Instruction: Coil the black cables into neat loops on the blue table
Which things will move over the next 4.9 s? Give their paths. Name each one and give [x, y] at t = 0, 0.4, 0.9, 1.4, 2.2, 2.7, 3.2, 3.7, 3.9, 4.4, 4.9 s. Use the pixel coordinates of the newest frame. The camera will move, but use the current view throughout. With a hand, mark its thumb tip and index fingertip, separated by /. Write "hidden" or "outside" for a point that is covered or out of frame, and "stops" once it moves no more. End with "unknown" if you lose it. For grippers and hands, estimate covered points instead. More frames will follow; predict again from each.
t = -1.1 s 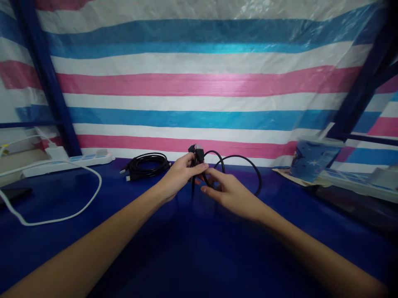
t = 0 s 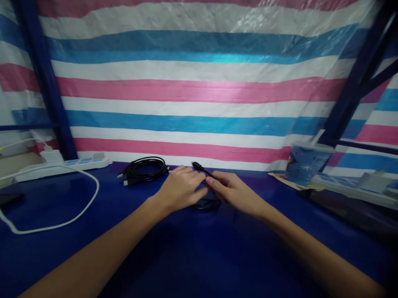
black HDMI cable: [203, 199] [200, 189] [192, 185] [191, 193] [225, 190] [153, 187] [170, 186] [213, 175] [209, 183] [210, 188] [181, 176]
left hand: [209, 185]/[205, 180] [194, 167]/[198, 163] [206, 183]/[204, 194] [219, 222]/[209, 218] [174, 174]/[173, 170] [173, 152]/[168, 151] [191, 150]/[194, 158] [189, 168]/[189, 174] [196, 172]/[194, 177] [189, 167]/[189, 176] [177, 161]/[177, 163]
right hand: [206, 179]/[211, 191] [195, 199]/[196, 199] [199, 199]/[203, 193] [204, 209]/[204, 204] [231, 173]/[219, 156] [190, 194]/[187, 171] [210, 170]/[209, 177] [239, 155]/[235, 150] [221, 166]/[215, 151] [231, 159]/[225, 162] [209, 198]/[197, 166]

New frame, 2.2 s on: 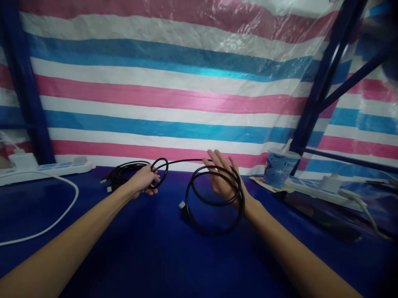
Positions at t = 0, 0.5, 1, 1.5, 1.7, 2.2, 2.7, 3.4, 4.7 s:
black HDMI cable: [208, 195] [137, 193] [155, 191] [197, 180] [192, 188] [194, 192] [166, 181] [192, 184] [194, 176]
left hand: [160, 180]/[159, 175] [160, 158]/[155, 157] [175, 156]/[178, 164] [174, 173]/[175, 179] [181, 178]/[180, 182] [175, 172]/[175, 181] [163, 166]/[164, 168] [175, 171]/[180, 167] unknown
right hand: [214, 178]/[203, 162] [172, 199]/[171, 176] [194, 175]/[193, 182] [220, 161]/[217, 156] [203, 172]/[198, 157] [213, 165]/[207, 167] [192, 202]/[182, 172] [161, 211]/[162, 207] [171, 206]/[170, 192]

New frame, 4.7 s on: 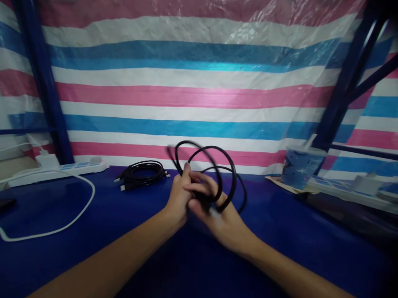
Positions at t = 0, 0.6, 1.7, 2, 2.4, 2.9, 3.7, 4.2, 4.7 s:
black HDMI cable: [210, 174] [219, 181] [200, 186] [209, 187] [227, 170] [222, 175] [224, 178] [217, 174] [217, 174]
black HDMI cable: [143, 174] [143, 174] [143, 174] [143, 174] [143, 174] [143, 174] [143, 174] [146, 171] [114, 132]
right hand: [188, 206]/[186, 191] [230, 175]/[230, 170] unknown

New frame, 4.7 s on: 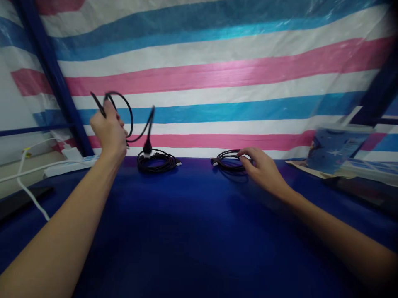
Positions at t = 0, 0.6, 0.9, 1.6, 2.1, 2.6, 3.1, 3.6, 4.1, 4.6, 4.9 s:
black HDMI cable: [121, 123] [225, 164] [227, 164] [230, 176] [228, 177] [220, 193] [226, 182] [234, 202] [232, 200] [238, 164] [235, 170]
left hand: [103, 98]/[115, 116] [203, 154]/[205, 157] [208, 141]/[209, 139] [210, 168]/[214, 167] [212, 174]/[199, 156] [222, 171]/[227, 165] [205, 163]/[201, 162] [235, 168]/[232, 196] [230, 172]/[222, 186] [200, 161]/[191, 159] [221, 152]/[229, 164]
right hand: [242, 158]/[236, 157] [243, 143]/[238, 140] [246, 139]/[240, 138] [213, 172]/[207, 179] [233, 168]/[229, 159] [225, 177]/[235, 183] [236, 154]/[242, 159] [235, 176]/[227, 174] [226, 173]/[231, 182] [249, 145]/[246, 144] [240, 155]/[238, 152]

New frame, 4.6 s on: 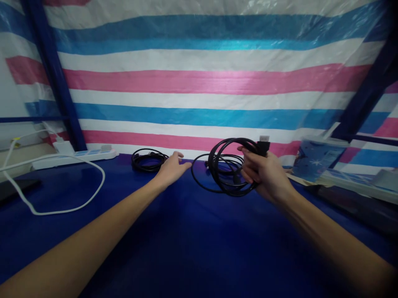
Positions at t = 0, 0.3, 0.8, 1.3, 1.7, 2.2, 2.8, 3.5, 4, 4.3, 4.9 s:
black HDMI cable: [229, 166] [227, 172] [228, 182] [247, 188] [220, 162] [227, 162] [233, 164] stops
black HDMI cable: [149, 160] [149, 160] [149, 160] [149, 160] [149, 160] [149, 160] [149, 160] [145, 171] [159, 151] [168, 155] [193, 178]
left hand: [194, 162]/[186, 160] [214, 154]/[221, 167] [256, 197]/[254, 206] [277, 222]/[241, 225] [210, 148]/[208, 153] [223, 156]/[225, 154] [202, 151]/[201, 150] [175, 168]/[166, 173] [176, 109]/[168, 122] [205, 112]/[208, 137] [203, 152]/[199, 160]
right hand: [240, 150]/[238, 149] [232, 158]/[230, 156] [223, 166]/[219, 152] [218, 169]/[215, 174] [227, 157]/[230, 157] [237, 165]/[236, 159] [229, 150]/[227, 147] [176, 185]/[173, 181] [187, 163]/[183, 164] [192, 158]/[191, 150] [209, 153]/[204, 156]

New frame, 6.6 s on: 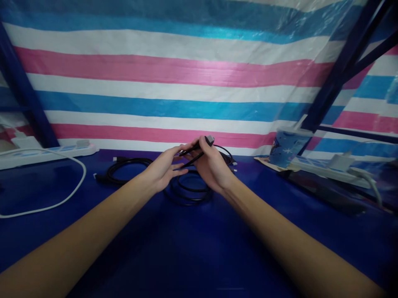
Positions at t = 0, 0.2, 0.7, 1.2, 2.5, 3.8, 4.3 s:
black HDMI cable: [190, 176] [200, 176] [195, 165] [192, 161] [204, 154] [216, 143] [213, 155]
left hand: [186, 146]/[190, 148] [182, 139]/[179, 140] [194, 154]/[196, 161] [196, 143]/[199, 147] [183, 139]/[195, 150] [205, 142]/[203, 136] [209, 151]/[206, 150]
right hand: [200, 133]/[194, 145] [210, 126]/[208, 140] [202, 146]/[205, 141] [196, 144]/[200, 150] [212, 137]/[219, 122] [221, 146]/[222, 140] [221, 156]/[220, 153]

